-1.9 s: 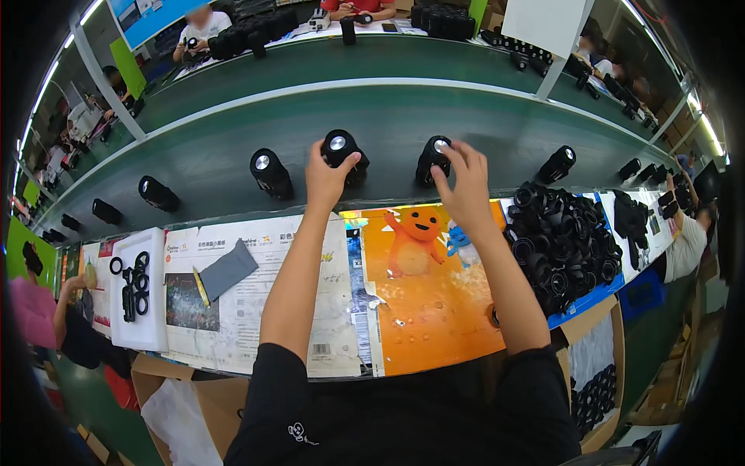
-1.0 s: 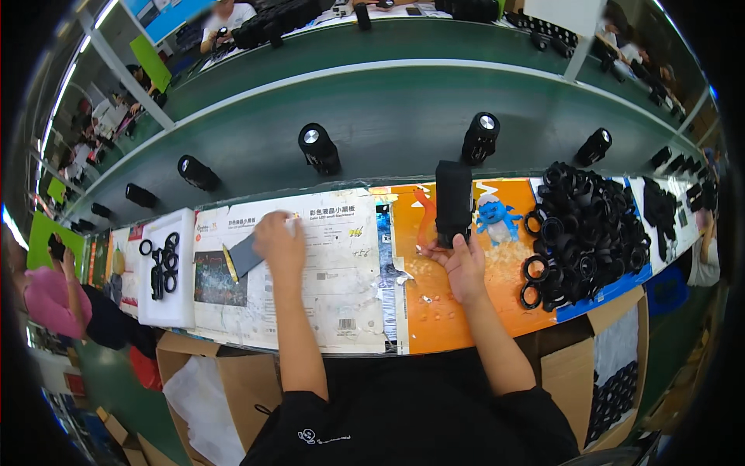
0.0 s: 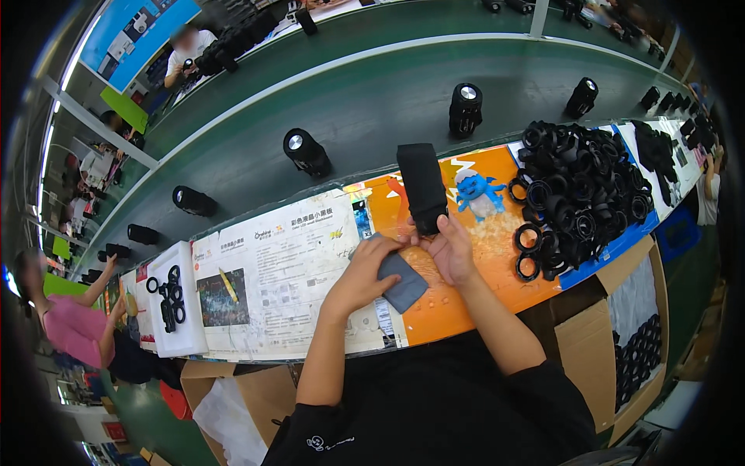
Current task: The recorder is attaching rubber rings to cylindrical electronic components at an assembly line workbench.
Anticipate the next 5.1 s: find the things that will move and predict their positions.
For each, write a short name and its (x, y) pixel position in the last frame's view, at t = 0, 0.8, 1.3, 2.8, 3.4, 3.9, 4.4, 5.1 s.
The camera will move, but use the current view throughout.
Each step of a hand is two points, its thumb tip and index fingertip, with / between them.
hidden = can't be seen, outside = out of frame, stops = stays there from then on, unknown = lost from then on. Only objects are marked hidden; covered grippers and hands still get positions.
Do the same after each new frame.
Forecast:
black cylindrical speaker: (423, 188) (407, 197) (395, 206) (383, 218) (376, 224) (382, 228) stops
gray cloth: (403, 282) (404, 256) (403, 263) (237, 246) stops
black rubber ring: hidden hidden hidden hidden hidden (517, 190) (517, 190) (471, 189)
left hand: (397, 275)/(400, 245) (385, 248)/(388, 238) (387, 257)/(383, 251) (385, 215)/(384, 185) (362, 231)/(374, 192) (384, 237)/(390, 200) (370, 231)/(382, 204) (361, 206)/(387, 191)
right hand: (443, 215)/(420, 208) (429, 223)/(413, 212) (418, 236)/(409, 219) (404, 258)/(404, 218) (402, 267)/(404, 220) (404, 269)/(407, 219) (401, 266)/(402, 226) (485, 195)/(481, 182)

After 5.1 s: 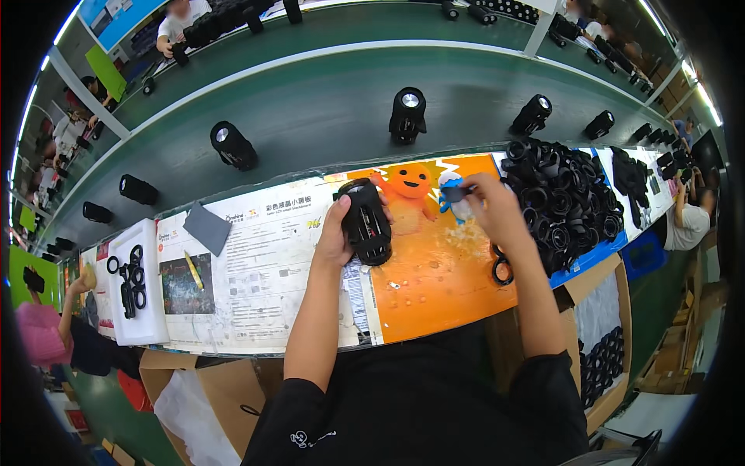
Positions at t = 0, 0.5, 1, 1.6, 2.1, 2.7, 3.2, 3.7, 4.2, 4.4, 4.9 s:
black cylindrical speaker: (365, 221) (359, 221) (374, 229) (368, 234) (389, 230) (393, 234) (393, 163) (406, 106) (458, 109) stops
black cylindrical speaker: (406, 114) (406, 114) (406, 114) (406, 114) (406, 114) (406, 114) (469, 107) (462, 124) (391, 198) (374, 220) (371, 222)
black rubber ring: (456, 191) (424, 204) (393, 195) (393, 199) (409, 209) hidden hidden hidden hidden hidden hidden
left hand: (348, 196)/(373, 183) (345, 191)/(379, 189) (409, 227)/(397, 193) (411, 227)/(400, 190) (425, 235)/(406, 200) (424, 248)/(408, 209) (393, 175)/(373, 143) (406, 126)/(403, 94) (377, 195)/(391, 174) (378, 207)/(384, 177) (362, 206)/(382, 183)
right hand: (470, 199)/(468, 186) (430, 215)/(429, 205) (402, 193)/(403, 196) (413, 218)/(383, 200) (378, 179)/(376, 188) (379, 191)/(387, 201) (460, 109)/(489, 84) (452, 142)/(480, 108) (397, 246)/(416, 197) (390, 264)/(398, 222) (383, 266)/(400, 223)

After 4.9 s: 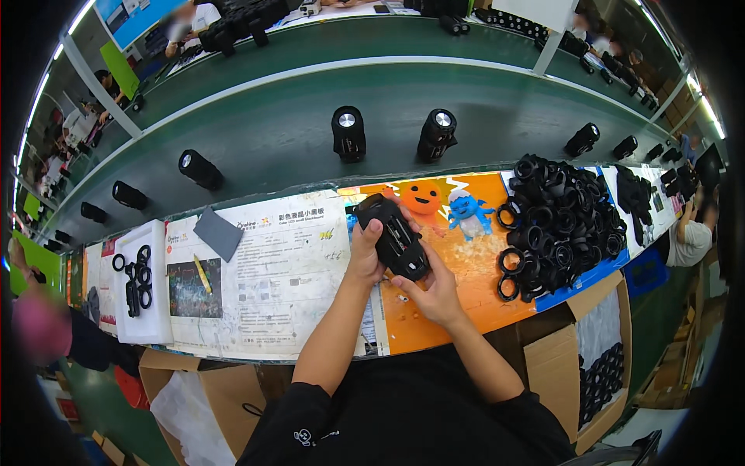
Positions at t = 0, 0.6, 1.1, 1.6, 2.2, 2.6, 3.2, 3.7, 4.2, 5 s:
black cylindrical speaker: (392, 238) (417, 235) (413, 241) (406, 240) (402, 236) (408, 242) (413, 247) (409, 248) (413, 248) (417, 252)
black rubber ring: (509, 214) (509, 214) (505, 214) (462, 219) (463, 220) (463, 220) (463, 220) (463, 220) (453, 216) (426, 226)
left hand: (377, 220)/(395, 199) (396, 225)/(403, 208) (397, 226)/(409, 209) (401, 228)/(410, 212) (397, 230)/(399, 201) (405, 243)/(416, 214) (412, 252)/(421, 225) (410, 245)/(420, 230) (429, 253)/(427, 219) (437, 256)/(433, 217)
right hand: (393, 279)/(411, 238) (438, 271)/(438, 247) (502, 221)/(503, 210) (457, 244)/(461, 223) (391, 282)/(419, 247) (393, 281)/(419, 258) (395, 284)/(421, 261) (399, 284)/(421, 261) (460, 224)/(459, 215) (446, 239)/(437, 226)

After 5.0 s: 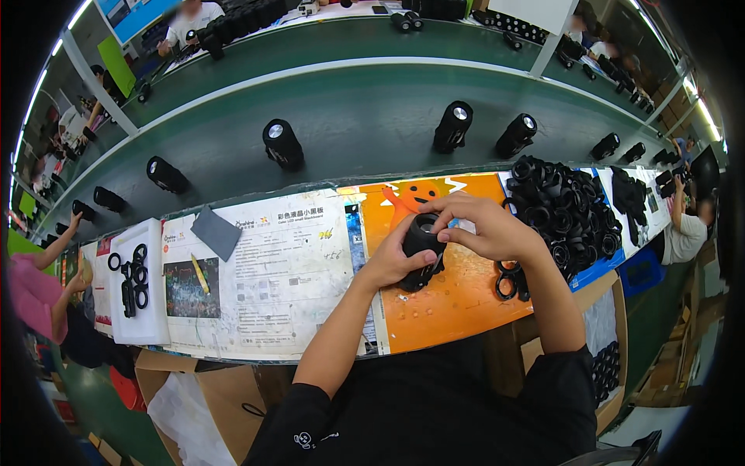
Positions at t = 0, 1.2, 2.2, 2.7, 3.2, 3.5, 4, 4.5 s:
black cylindrical speaker: (420, 250) (443, 255) (411, 121) (439, 125) stops
black cylindrical speaker: (453, 126) (453, 126) (484, 136) (426, 220) (402, 233) (411, 232) stops
left hand: (437, 255)/(431, 217) (451, 283)/(442, 237) (414, 140)/(411, 106) (415, 217)/(410, 195) (394, 224)/(396, 202) (407, 234)/(409, 215) (388, 224)/(395, 206) (403, 234)/(408, 213)
right hand: (445, 238)/(437, 226) (412, 229)/(416, 236) (478, 140)/(507, 114) (422, 247)/(439, 209) (395, 278)/(415, 239) stops

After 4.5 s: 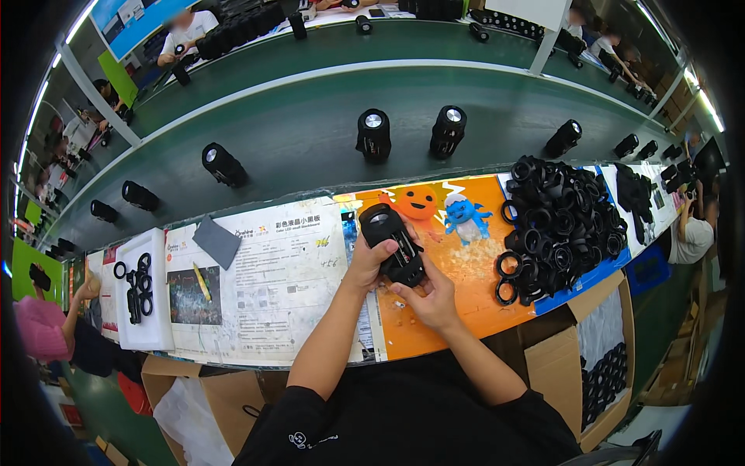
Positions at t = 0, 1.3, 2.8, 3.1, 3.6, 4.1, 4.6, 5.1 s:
black cylindrical speaker: (391, 245) (386, 241) (406, 253) (406, 254) (409, 253) (415, 255) (416, 258) (351, 226)
black cylindrical speaker: (372, 135) (372, 135) (372, 135) (372, 135) (372, 135) (372, 135) (372, 135) (474, 130)
black rubber ring: (509, 264) (476, 238) (415, 224) (414, 226) (415, 229) (423, 238) hidden hidden
left hand: (396, 242)/(403, 219) (392, 228)/(394, 217) (428, 262)/(416, 229) (424, 256)/(416, 227) (426, 258)/(416, 222) (434, 264)/(422, 224) (436, 276)/(422, 235) (353, 247)/(333, 223)
right hand: (394, 287)/(410, 249) (475, 237)/(472, 228) (428, 235)/(430, 232) (428, 243)/(420, 232) (434, 249)/(407, 241) (419, 224)/(406, 219) (400, 226)/(403, 235) (473, 123)/(483, 97)

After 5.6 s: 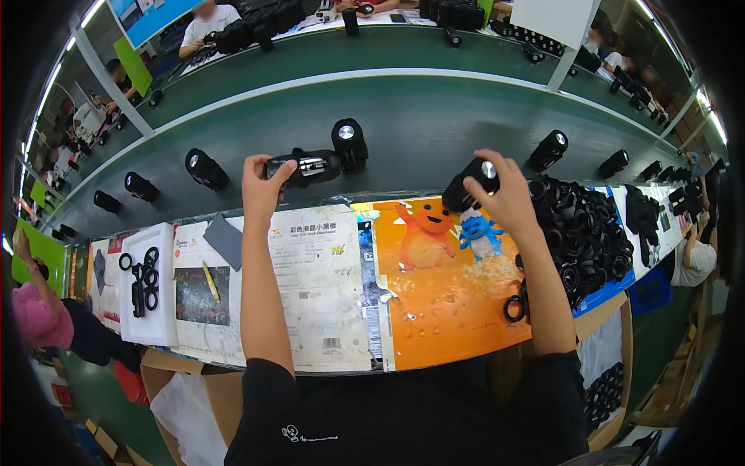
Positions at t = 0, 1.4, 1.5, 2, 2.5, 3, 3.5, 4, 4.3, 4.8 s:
black cylindrical speaker: (303, 168) (378, 299) (378, 300) (376, 302) (387, 278) (391, 270) (390, 263) (353, 162) (370, 139) (391, 140)
black cylindrical speaker: (470, 184) (466, 207) (466, 207) (466, 207) (466, 207) (466, 207) (466, 207) (466, 206) (463, 208) (431, 251)
left hand: (293, 162)/(270, 157) (373, 321)/(342, 258) (372, 321)/(340, 257) (346, 318)/(328, 268) (384, 261)/(371, 219) (383, 255)/(373, 221) (395, 276)/(365, 232) (355, 155)/(339, 136) (373, 141)/(363, 113) (439, 241)/(438, 208)
right hand: (471, 181)/(480, 153) (421, 302)/(411, 246) (420, 305)/(411, 246) (410, 304)/(406, 240) (390, 275)/(404, 238) (412, 250)/(414, 245) (417, 237)/(417, 237) (469, 222)/(483, 207) (445, 219)/(475, 197) (419, 278)/(448, 212)

